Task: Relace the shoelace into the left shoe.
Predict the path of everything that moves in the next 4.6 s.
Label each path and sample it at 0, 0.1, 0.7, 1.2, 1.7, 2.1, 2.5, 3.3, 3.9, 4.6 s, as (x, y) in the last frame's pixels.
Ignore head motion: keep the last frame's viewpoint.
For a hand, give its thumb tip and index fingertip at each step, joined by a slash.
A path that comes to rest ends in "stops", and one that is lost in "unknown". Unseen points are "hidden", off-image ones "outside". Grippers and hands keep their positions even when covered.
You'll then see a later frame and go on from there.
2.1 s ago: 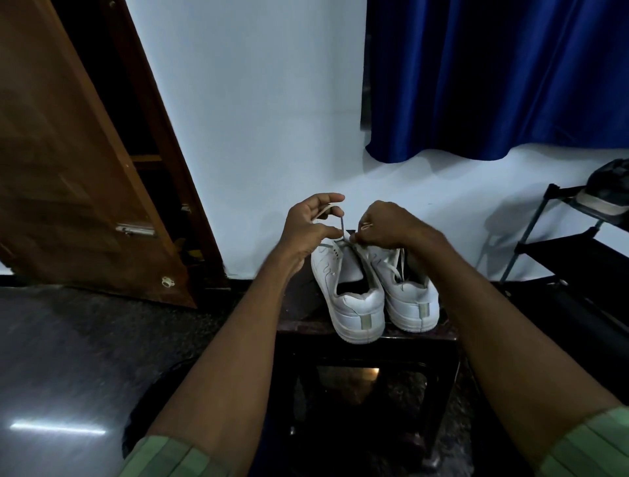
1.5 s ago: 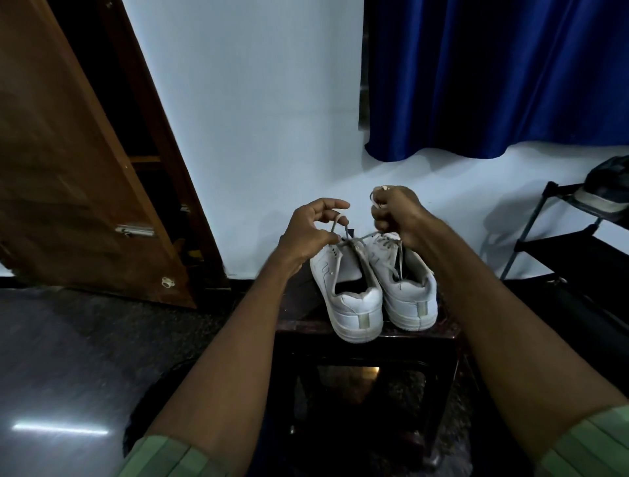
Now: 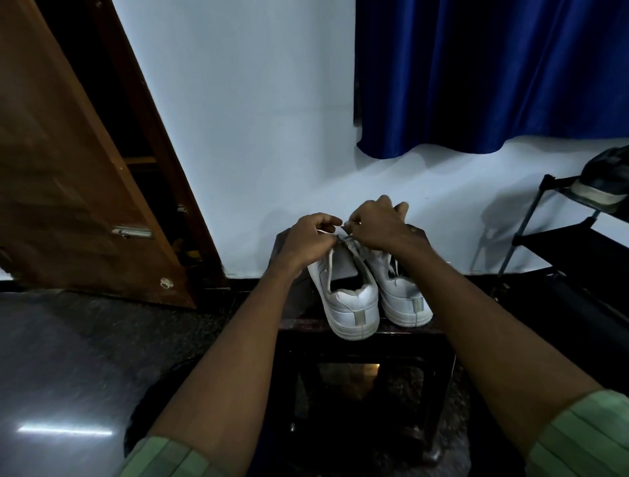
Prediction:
white shoelace: (342, 231) (341, 232) (363, 204) (358, 214) (339, 211) (344, 202) (328, 210) (326, 227) (326, 244) (323, 245)
left hand: (331, 241)/(341, 225) (330, 239)/(340, 224) (357, 203)/(359, 210) (356, 206)/(349, 203) (318, 191)/(323, 182) (312, 203)/(321, 200) (322, 201)/(329, 200) (333, 230)/(321, 225) (313, 257)/(318, 249) (314, 252)/(318, 248)
right hand: (348, 224)/(350, 231) (347, 234)/(353, 238) (354, 188)/(350, 187) (352, 205)/(345, 199) (347, 205)/(348, 187) (393, 205)/(376, 202) (333, 211)/(331, 226) (334, 228)/(332, 230) (343, 242)/(337, 244) (337, 246)/(333, 248)

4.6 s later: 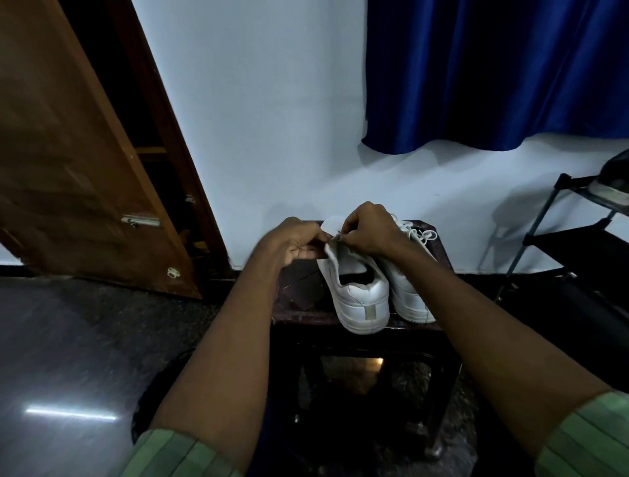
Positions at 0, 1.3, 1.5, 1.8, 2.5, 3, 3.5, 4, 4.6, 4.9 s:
white shoelace: (334, 238) (350, 218) (352, 216) (340, 222) (316, 212) (314, 216) (324, 221) (345, 209) (339, 207) (343, 216)
left hand: (325, 245)/(328, 241) (306, 168)/(312, 198) (336, 223)/(320, 228) (317, 179)/(322, 210) (308, 187)/(312, 195) (303, 184)/(311, 199) (297, 181)/(312, 197) (332, 193)/(329, 200) (314, 177)/(319, 187) (340, 192)/(340, 215)
right hand: (348, 240)/(343, 241) (354, 200)/(362, 215) (369, 199)/(357, 198) (354, 192)/(364, 212) (344, 234)/(339, 229) (346, 235)/(348, 229) (356, 206)/(357, 208) (354, 199)/(338, 191) (368, 210)/(365, 207) (350, 213)/(332, 195)

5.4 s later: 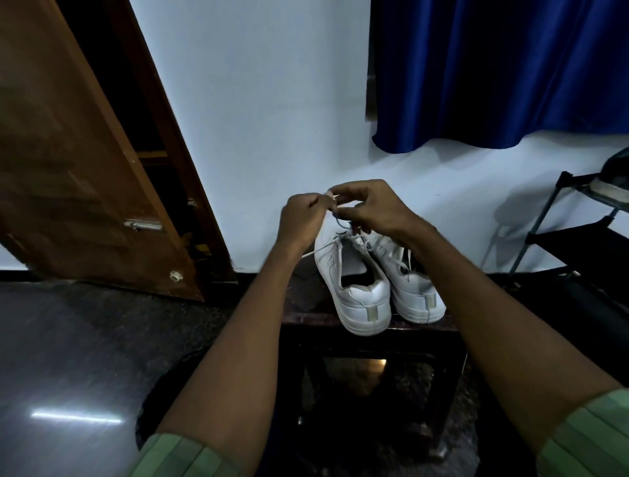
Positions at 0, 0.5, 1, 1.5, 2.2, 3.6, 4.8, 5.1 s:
white shoelace: (337, 218) (334, 233) (338, 236) (333, 242) (325, 245) (332, 237) (322, 253) (324, 258)
left hand: (326, 193)/(332, 213) (342, 204)/(336, 223) (325, 252)/(327, 248) (324, 251)/(326, 245) (310, 239)/(316, 244) (326, 203)/(318, 227) (320, 254)/(318, 263) (320, 255)/(324, 253)
right hand: (338, 216)/(331, 200) (345, 220)/(339, 215) (357, 236)/(347, 235) (346, 242)/(341, 242) (344, 242)/(339, 239) (346, 219)/(340, 217) (346, 240)/(346, 238) (348, 231)/(347, 234)

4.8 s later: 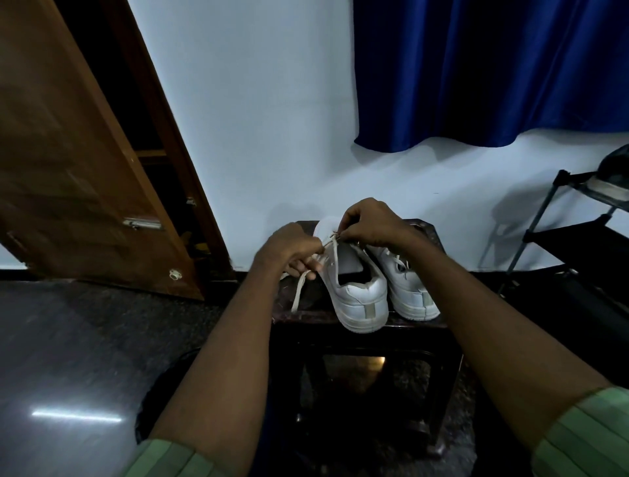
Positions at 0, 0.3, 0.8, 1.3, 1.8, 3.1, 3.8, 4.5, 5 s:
white shoelace: (319, 251) (322, 256) (332, 233) (330, 237) (331, 233) (339, 230) (349, 236) (350, 232) (348, 230)
left hand: (318, 252)/(316, 262) (318, 253)/(322, 251) (318, 190)/(321, 210) (328, 200)/(329, 216) (327, 198)/(330, 217) (341, 224)/(336, 225) (347, 235)/(351, 229) (351, 239)/(348, 235) (343, 235)/(344, 230)
right hand: (344, 238)/(343, 236) (346, 229)/(345, 232) (350, 192)/(348, 196) (346, 208)/(345, 196) (333, 212)/(329, 202) (354, 232)/(362, 235) (366, 235)/(366, 238) (373, 239)/(363, 243) (379, 236)/(376, 235)

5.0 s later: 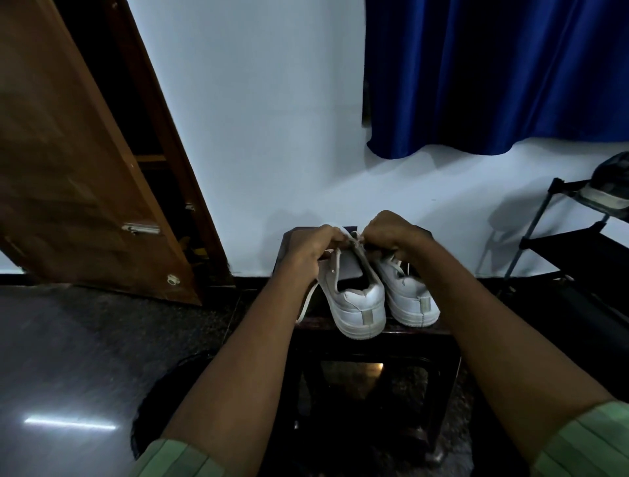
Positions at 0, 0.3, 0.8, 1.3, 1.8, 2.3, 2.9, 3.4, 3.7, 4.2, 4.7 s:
white shoelace: (346, 237) (343, 232) (336, 235) (335, 236) (334, 246) (327, 255) (334, 231) (339, 223) (340, 231) (353, 240) (337, 224)
left hand: (341, 241)/(342, 237) (333, 217)/(326, 219) (327, 208)/(325, 210) (327, 216)/(326, 225) (334, 246)/(325, 265) (329, 257)/(325, 265) (329, 208)/(332, 227) (330, 204)/(331, 225) (325, 205)/(327, 224) (332, 206)/(335, 225) (337, 208)/(342, 206)
right hand: (376, 243)/(374, 242) (387, 208)/(376, 207) (371, 200)/(366, 206) (360, 198)/(359, 217) (359, 222)/(371, 234) (346, 232)/(363, 237) (340, 228)/(333, 211) (334, 216)/(335, 223) (357, 213)/(356, 202) (384, 208)/(382, 216) (354, 230)/(360, 230)

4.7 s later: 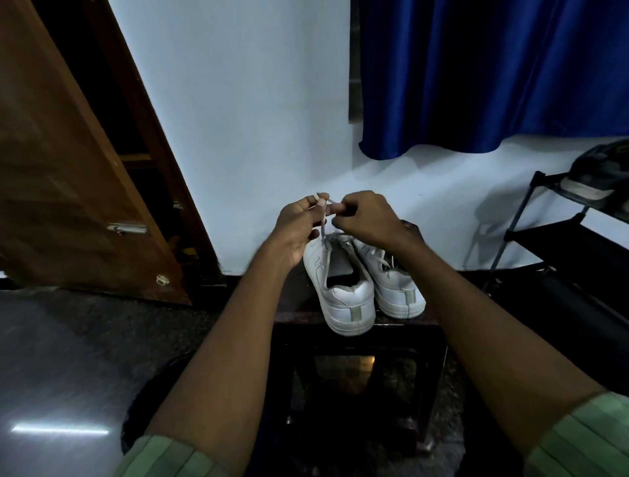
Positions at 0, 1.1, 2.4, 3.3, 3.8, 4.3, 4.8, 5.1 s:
white shoelace: (324, 218) (343, 218) (327, 229) (337, 234) (345, 239) (347, 237) (342, 231) (351, 217)
left hand: (324, 203)/(329, 201) (335, 237)/(341, 228) (325, 202)/(316, 202) (332, 213)/(337, 211) (332, 227)/(341, 224) (335, 229)/(343, 230) (336, 219)/(339, 226) (342, 204)/(349, 222)
right hand: (341, 224)/(347, 224) (365, 240)/(356, 243) (380, 203)/(376, 201) (360, 232)/(360, 238) (359, 244)/(368, 242) (388, 227)/(395, 226) (350, 225)/(358, 239) (362, 196)/(354, 194)

